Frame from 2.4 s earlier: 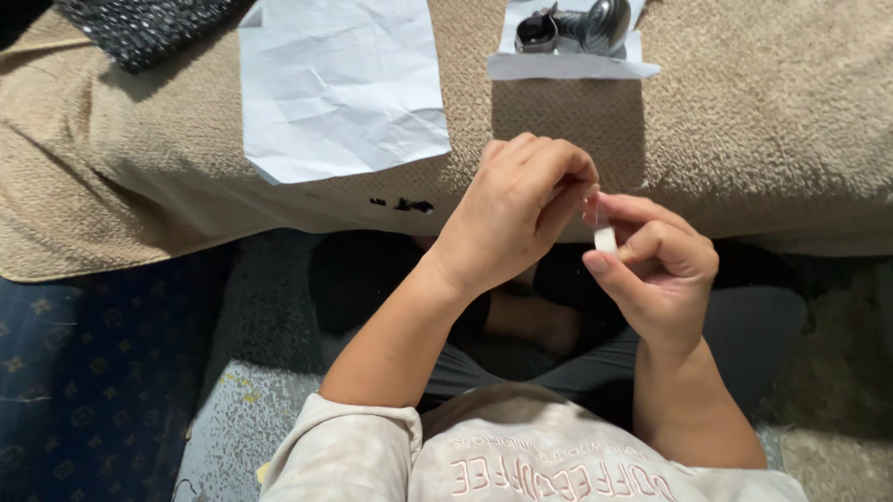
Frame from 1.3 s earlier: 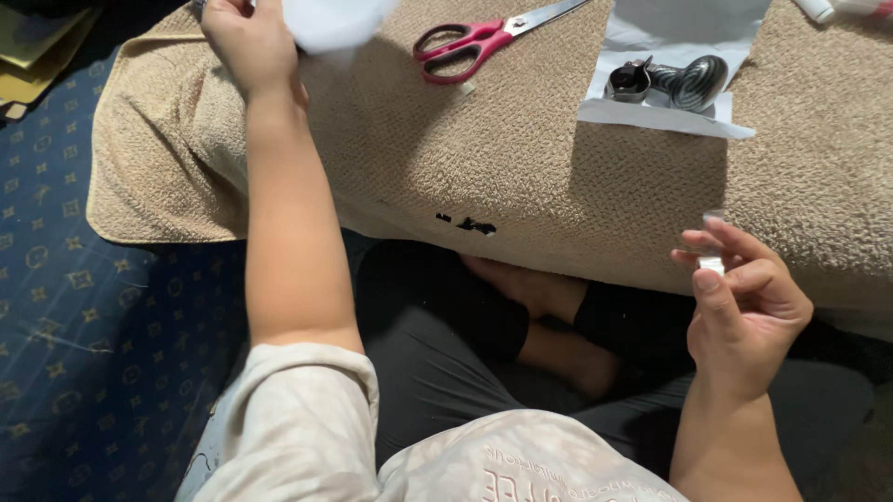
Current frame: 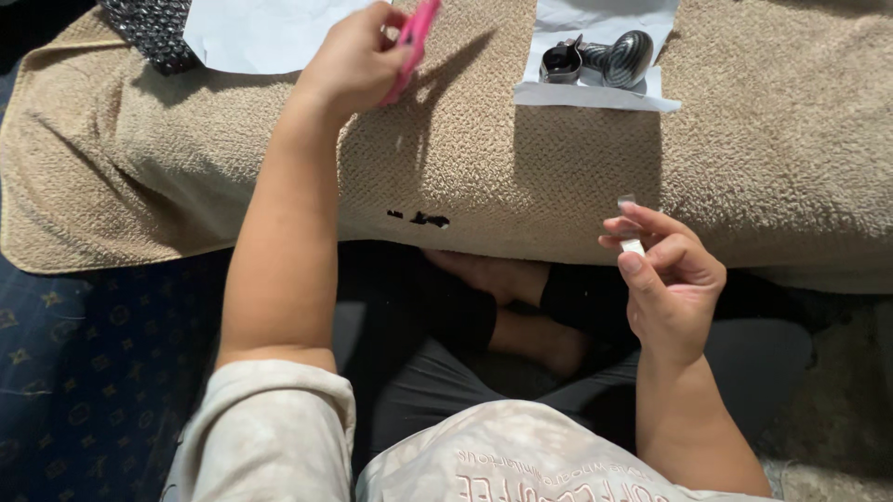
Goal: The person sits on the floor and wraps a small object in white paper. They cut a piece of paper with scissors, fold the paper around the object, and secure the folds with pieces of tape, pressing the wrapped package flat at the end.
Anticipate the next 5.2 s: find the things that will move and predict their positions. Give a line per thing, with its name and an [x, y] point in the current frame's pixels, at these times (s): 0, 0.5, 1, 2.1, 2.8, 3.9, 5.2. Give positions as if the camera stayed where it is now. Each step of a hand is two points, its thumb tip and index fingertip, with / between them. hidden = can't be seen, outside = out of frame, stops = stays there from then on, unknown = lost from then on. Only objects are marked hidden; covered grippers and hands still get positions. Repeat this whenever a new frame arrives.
pink-handled scissors: [419, 31] [447, 138] [499, 279] [504, 281] [420, 148] [399, 58] [399, 58]
small roll of clear tape: [632, 248] [674, 231] [653, 221] [643, 232] [794, 135] [838, 94] [838, 94]
small white wrapping paper: [597, 49] [597, 49] [597, 49] [597, 49] [597, 49] [597, 49] [609, 7]
small piece of clear tape: hidden hidden [630, 170] [619, 185] hidden hidden hidden
left hand: [412, 49]/[413, 40] [450, 191]/[471, 138] [485, 333]/[501, 288] [486, 325]/[504, 297] [409, 191]/[408, 160] [589, 134]/[583, 121] outside
right hand: [627, 257]/[637, 279] [684, 237]/[683, 256] [653, 236]/[673, 252] [633, 247]/[664, 265] [767, 148]/[797, 158] [749, 220]/[740, 142] outside

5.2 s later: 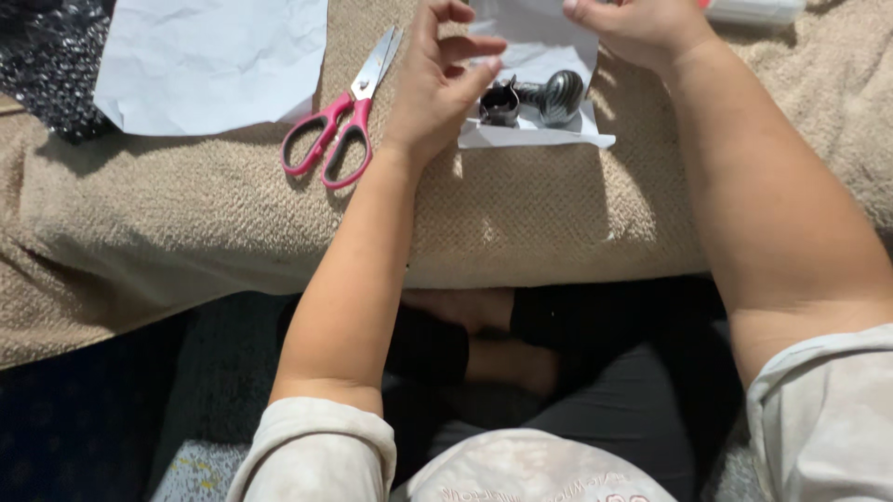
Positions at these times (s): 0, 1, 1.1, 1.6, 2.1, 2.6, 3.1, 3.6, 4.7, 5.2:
small white wrapping paper: [534, 63] [502, 124] [500, 125] [505, 120] [532, 110] [540, 112] [527, 112] [525, 113] [529, 110] [530, 107]
small piece of clear tape: hidden [369, 59] [372, 62] [421, 55] [469, 48] [517, 41] hidden hidden hidden hidden
left hand: [494, 62]/[466, 14] [432, 74]/[388, 53] [438, 78]/[397, 56] [520, 200]/[504, 174] [527, 112]/[511, 78] [527, 84]/[506, 35] [517, 85]/[490, 31] [511, 86]/[481, 39] [533, 93]/[498, 90] [508, 49]/[501, 22]
right hand: [570, 5]/[583, 12] [539, 119]/[541, 114] [534, 118]/[538, 115] [538, 124]/[536, 118] [541, 135]/[548, 122] [548, 82]/[560, 58] [547, 89]/[556, 87] [548, 80]/[541, 70] [549, 76]/[554, 62] [552, 77]/[557, 62]

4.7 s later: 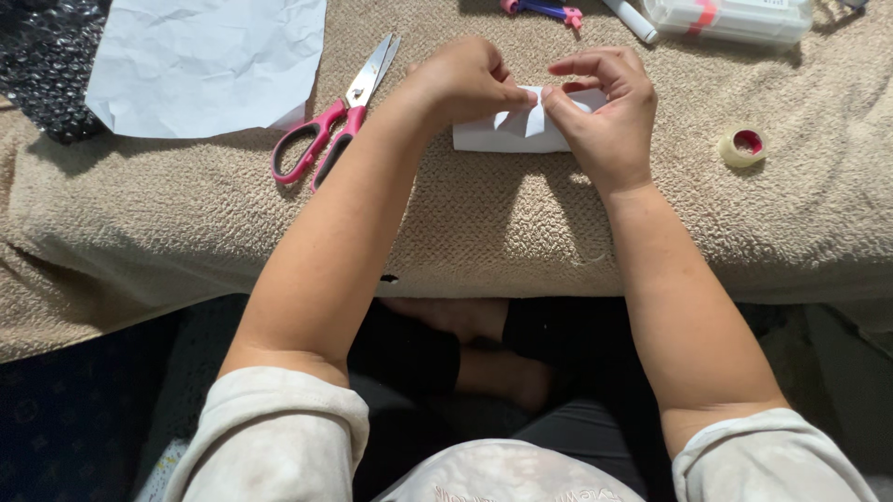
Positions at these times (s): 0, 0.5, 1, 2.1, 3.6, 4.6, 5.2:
small white wrapping paper: [526, 121] [528, 119] [553, 124] [544, 119] outside outside hidden
left hand: [532, 104]/[497, 99] [507, 58]/[501, 30] [532, 158]/[523, 86] [525, 158]/[504, 83] [499, 118]/[485, 88] [503, 106]/[496, 98] [429, 95]/[453, 83]
right hand: [548, 87]/[554, 73] [551, 88]/[557, 73] [596, 70]/[583, 57] [559, 154]/[545, 83] outside outside [522, 97]/[511, 89]

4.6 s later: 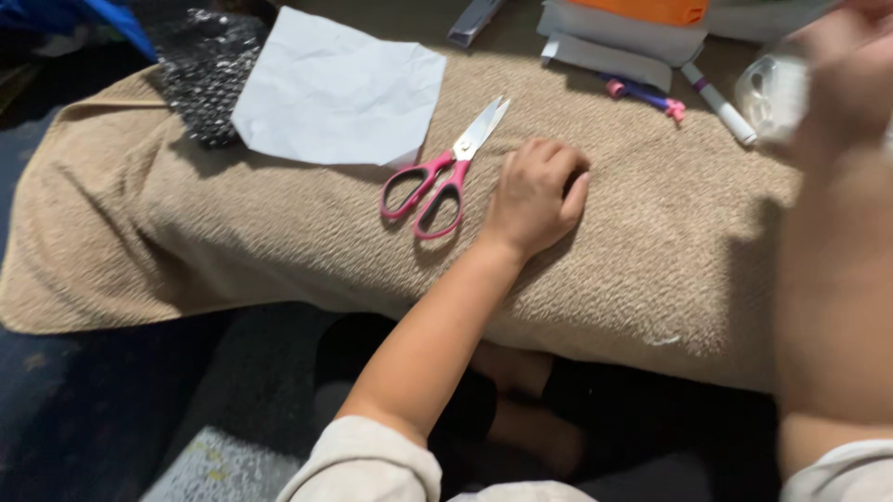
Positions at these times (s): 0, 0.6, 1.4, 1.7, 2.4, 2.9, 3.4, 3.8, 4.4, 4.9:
large creased white paper sheet: [342, 91] [342, 91] [432, 60] [624, 180] [617, 179] [617, 179] [617, 179] [617, 179] [617, 179] [670, 199]
clear phone case with blue ring: outside outside outside outside outside outside [707, 143] [664, 182] [658, 183] [694, 175]
left hand: [589, 176]/[583, 168] [525, 156]/[549, 150] [382, 95]/[396, 98] [584, 238]/[604, 220] [588, 267]/[612, 235] [585, 265]/[608, 226] [590, 268]/[610, 229] [592, 268]/[603, 236] [536, 189]/[517, 140] [661, 139]/[668, 101]
right hand: [761, 57]/[771, 28] [604, 169]/[594, 161] [622, 160]/[608, 154] [779, 139]/[778, 132] outside outside [697, 218]/[714, 206] [630, 256]/[650, 232] [632, 256]/[645, 231] [629, 262]/[649, 238]

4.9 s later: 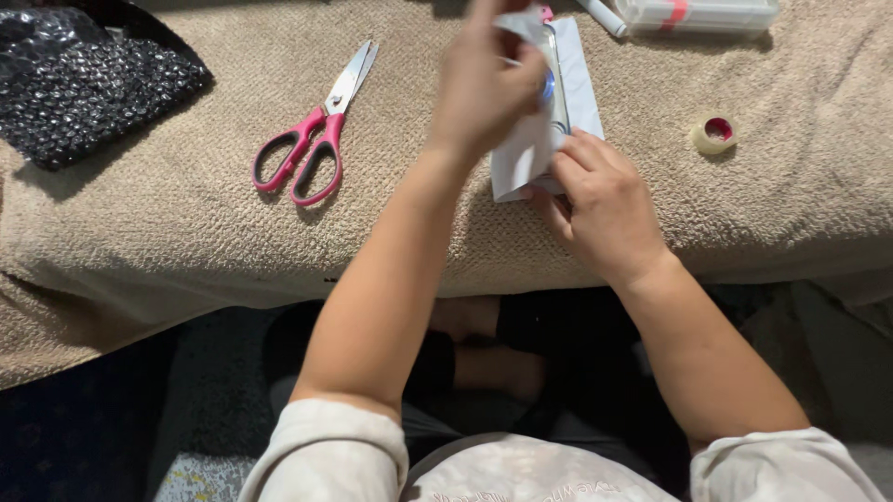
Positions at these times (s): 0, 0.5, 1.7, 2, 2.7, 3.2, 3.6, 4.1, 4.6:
large creased white paper sheet: [537, 119] [547, 111] [531, 135] [536, 173] [536, 178] [544, 185] [551, 181] [535, 182] [548, 155]
left hand: [532, 55]/[529, 10] [592, 64]/[593, 71] [475, 107]/[444, 65] [474, 165]/[439, 141] [481, 168]/[444, 154] [483, 149]/[464, 137] [484, 138]/[458, 133] [476, 120]/[450, 107] [473, 88]/[443, 91]
right hand: [531, 193]/[542, 163] [547, 177]/[565, 156] [594, 151]/[607, 126] [603, 155]/[623, 140] [619, 146]/[637, 140] [627, 170]/[630, 162] [637, 168]/[628, 148] [625, 157]/[606, 153] [630, 126]/[616, 129]

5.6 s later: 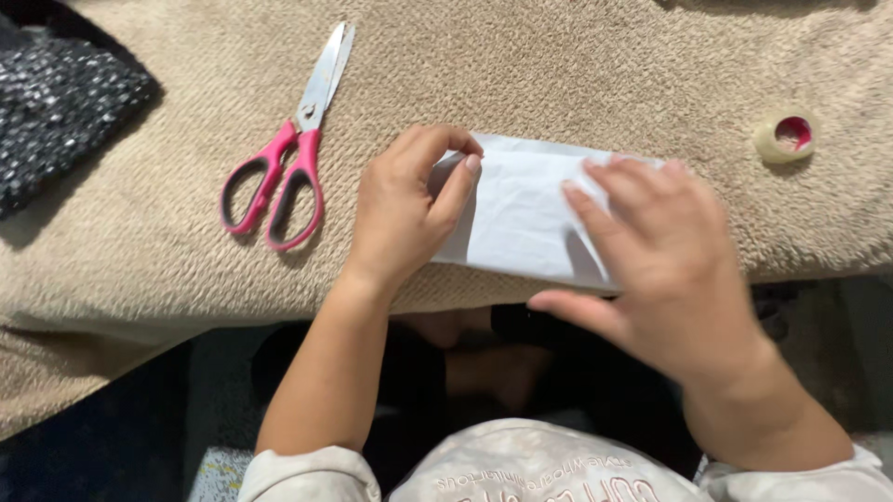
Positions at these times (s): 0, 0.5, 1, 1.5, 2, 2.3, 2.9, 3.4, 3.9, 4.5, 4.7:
large creased white paper sheet: [537, 212] [544, 243] [542, 250] [553, 232] [569, 233] [551, 236] [560, 237] [555, 232] [548, 234] [520, 237] [525, 239]
left hand: [476, 158]/[472, 151] [478, 185]/[468, 175] [536, 178]/[535, 167] [533, 159]/[524, 146] [533, 161]/[522, 150] [530, 169]/[525, 151] [554, 214]/[512, 182] [549, 209]/[512, 184] [548, 213]/[497, 182] [482, 186]/[484, 178] [480, 189]/[485, 179]
right hand: [543, 302]/[580, 199] [551, 331]/[555, 205] [553, 327]/[552, 202] [566, 277]/[583, 196] [591, 199]/[642, 179] [582, 201]/[586, 154] [582, 199]/[591, 174] [545, 157]/[558, 145] [546, 175]/[560, 166] [558, 193]/[569, 193] [559, 200]/[565, 192]

